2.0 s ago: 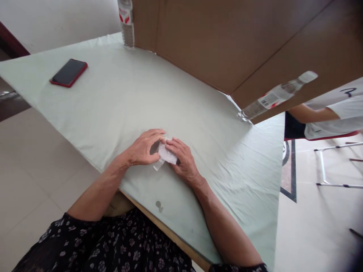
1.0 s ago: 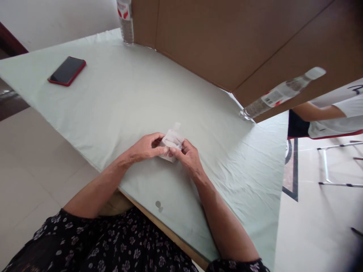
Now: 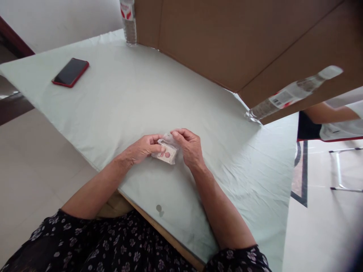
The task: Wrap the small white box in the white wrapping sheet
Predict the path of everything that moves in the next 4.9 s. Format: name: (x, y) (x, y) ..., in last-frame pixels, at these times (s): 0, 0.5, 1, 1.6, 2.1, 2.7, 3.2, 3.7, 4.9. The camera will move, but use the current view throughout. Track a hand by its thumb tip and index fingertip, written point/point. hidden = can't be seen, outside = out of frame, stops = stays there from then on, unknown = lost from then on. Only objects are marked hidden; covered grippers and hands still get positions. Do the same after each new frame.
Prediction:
small white box with red logo: (166, 155) (164, 146) (164, 141) (167, 146) (165, 144) (166, 147) (166, 144) (163, 144) (167, 140)
white translucent wrapping sheet: (167, 149) (164, 145) (164, 141) (167, 144) (165, 144) (167, 143) (166, 142) (163, 143) (167, 140)
left hand: (167, 149)/(171, 141) (167, 138)/(167, 139) (165, 135)/(164, 132) (167, 141)/(166, 132) (166, 138)/(165, 132) (167, 143)/(169, 132) (166, 138)/(165, 136) (164, 135)/(166, 137) (159, 149)/(161, 122)
right hand: (172, 132)/(171, 135) (169, 139)/(164, 140) (170, 149)/(174, 132) (166, 157)/(174, 127) (171, 147)/(169, 143) (175, 121)/(173, 126) (171, 129)/(170, 134) (166, 144)/(164, 144) (165, 150)/(174, 125)

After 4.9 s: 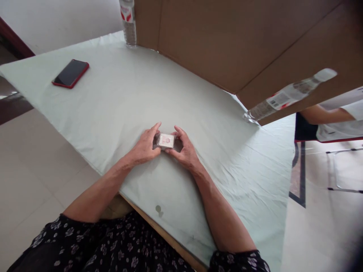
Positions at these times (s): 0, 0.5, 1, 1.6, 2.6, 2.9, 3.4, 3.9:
small white box with red logo: (166, 141) (166, 141) (164, 141) (166, 141) (165, 154) (166, 155) (158, 163) (166, 141)
white translucent wrapping sheet: (166, 141) (166, 141) (164, 141) (166, 141) (171, 146) (174, 143) (163, 148) (164, 140)
left hand: (159, 149)/(160, 123) (156, 149)/(159, 121) (159, 149)/(162, 124) (165, 145)/(161, 124) (171, 157)/(168, 141) (172, 155)/(170, 147) (164, 140)/(165, 131) (160, 137)/(162, 123)
right hand: (165, 150)/(174, 126) (169, 148)/(178, 127) (169, 142)/(167, 139) (171, 130)/(169, 133) (189, 120)/(186, 123) (192, 118)/(189, 122) (177, 132)/(184, 141) (177, 136)/(178, 143)

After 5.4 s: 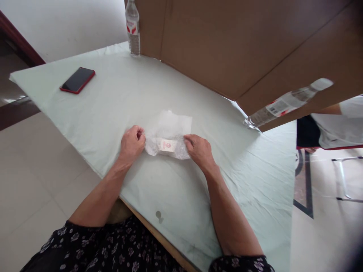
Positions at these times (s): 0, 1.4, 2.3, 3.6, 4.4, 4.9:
small white box with red logo: (167, 146) (167, 146) (167, 146) (208, 146) (169, 143) (168, 144)
white translucent wrapping sheet: (168, 136) (166, 142) (165, 144) (168, 145) stops
left hand: (142, 135)/(144, 133) (148, 158)/(151, 147) (149, 157)/(154, 140) (159, 159)/(164, 136) stops
right hand: (188, 140)/(182, 136) (170, 154)/(168, 138) (172, 160)/(172, 143) (206, 151)/(207, 142) (172, 151)/(169, 137) (172, 173)/(167, 169)

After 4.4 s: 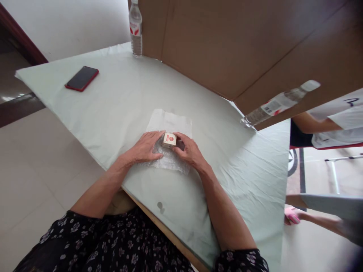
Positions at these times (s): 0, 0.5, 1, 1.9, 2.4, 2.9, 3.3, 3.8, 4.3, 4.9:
small white box with red logo: (170, 140) (169, 140) (169, 139) (168, 144) (167, 144) (167, 143) hidden hidden hidden (176, 147)
white translucent wrapping sheet: (169, 141) (170, 139) (170, 130) (170, 130) (170, 130) (170, 131) (168, 131) (174, 130) (178, 132) (179, 137)
left hand: (161, 154)/(165, 132) (161, 152)/(165, 130) (164, 146)/(163, 141) (167, 137)/(164, 140) (167, 137)/(164, 140) (156, 137)/(155, 133) (149, 137)/(141, 131) (159, 136)/(156, 137) (163, 138)/(167, 141) (167, 144)/(171, 144)
right hand: (173, 147)/(170, 134) (173, 167)/(168, 164) (176, 139)/(176, 141) (174, 138)/(174, 141) (174, 143)/(170, 143) (169, 145)/(164, 141) (170, 145)/(162, 140) (169, 145)/(162, 140) (172, 145)/(167, 145) (189, 149)/(193, 143)

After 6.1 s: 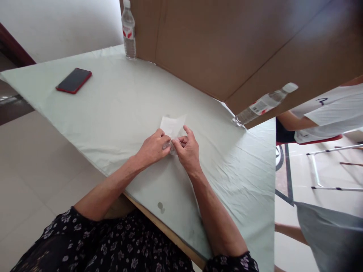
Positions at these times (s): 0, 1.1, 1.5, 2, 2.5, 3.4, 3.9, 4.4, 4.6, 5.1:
white translucent wrapping sheet: (172, 134) (168, 135) (168, 133) (169, 133) (170, 139) (170, 142) (169, 145) (168, 146) (166, 147) (165, 145)
left hand: (167, 145)/(169, 143) (167, 146)/(168, 130) (166, 146)/(171, 133) (167, 146)/(170, 139) (166, 145)/(163, 130) (167, 146)/(169, 139) (169, 145)/(171, 141) (168, 145)/(171, 141) (167, 142)/(167, 140) (164, 138)/(166, 138)
right hand: (174, 139)/(182, 125) (180, 139)/(179, 123) (174, 137)/(169, 121) (169, 128)/(172, 125) (169, 136)/(167, 138) (171, 140)/(168, 140) (168, 146)/(168, 143) (170, 130)/(170, 133) (170, 140)/(168, 141) (165, 151)/(166, 142)

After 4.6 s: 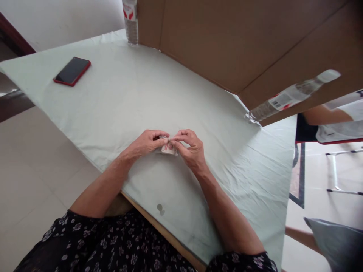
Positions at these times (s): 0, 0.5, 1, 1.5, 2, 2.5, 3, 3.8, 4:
small white box with red logo: (168, 148) (167, 143) (168, 141) (170, 138) (171, 136) (170, 137) (170, 137) (166, 155) (168, 153)
white translucent wrapping sheet: (168, 147) (167, 143) (168, 141) (170, 138) (171, 136) (170, 137) (170, 137) (171, 142) (172, 140)
left hand: (169, 141)/(170, 138) (166, 136)/(169, 135) (165, 135)/(168, 136) (161, 137)/(162, 123) (163, 143)/(164, 121) (160, 136)/(163, 129) (164, 138)/(166, 131) (170, 140)/(169, 122) (169, 138)/(170, 135)
right hand: (173, 139)/(170, 140) (168, 150)/(168, 141) (167, 149)/(172, 129) (168, 148)/(175, 128) (172, 144)/(179, 126) (178, 139)/(178, 131) (172, 134)/(169, 136) (186, 102)/(182, 105) (191, 103)/(188, 107)

